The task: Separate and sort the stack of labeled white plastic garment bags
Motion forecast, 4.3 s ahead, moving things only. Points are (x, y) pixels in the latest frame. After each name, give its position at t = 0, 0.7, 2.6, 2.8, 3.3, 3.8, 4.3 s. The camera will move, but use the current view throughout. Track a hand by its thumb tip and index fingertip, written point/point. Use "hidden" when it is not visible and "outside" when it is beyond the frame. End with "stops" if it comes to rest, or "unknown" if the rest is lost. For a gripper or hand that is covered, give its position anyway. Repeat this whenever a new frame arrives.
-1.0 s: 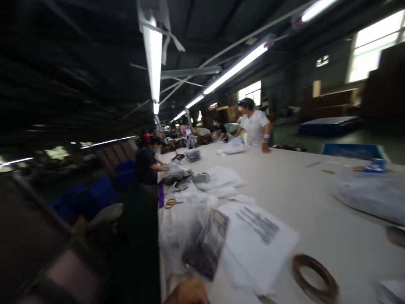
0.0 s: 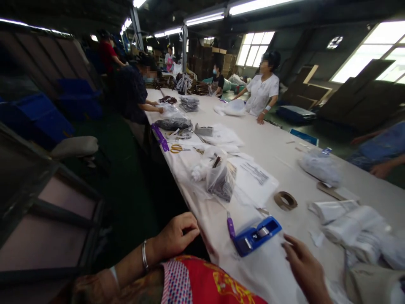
left hand: (199, 232)/(197, 238) (143, 218)/(143, 223) (214, 164)/(214, 166) (216, 164)/(219, 163) (211, 171)/(213, 168) (211, 173)/(210, 174) (206, 167)/(207, 168)

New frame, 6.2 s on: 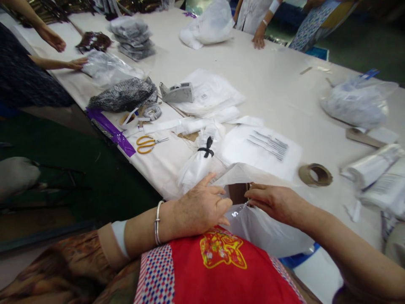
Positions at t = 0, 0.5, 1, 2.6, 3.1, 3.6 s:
left hand: (231, 225)/(224, 211) (229, 230)/(219, 232) (230, 235)/(223, 238) (224, 234)/(217, 232) unknown
right hand: (250, 202)/(245, 200) (269, 199)/(260, 202) (263, 193)/(252, 193) (302, 192)/(294, 192) unknown

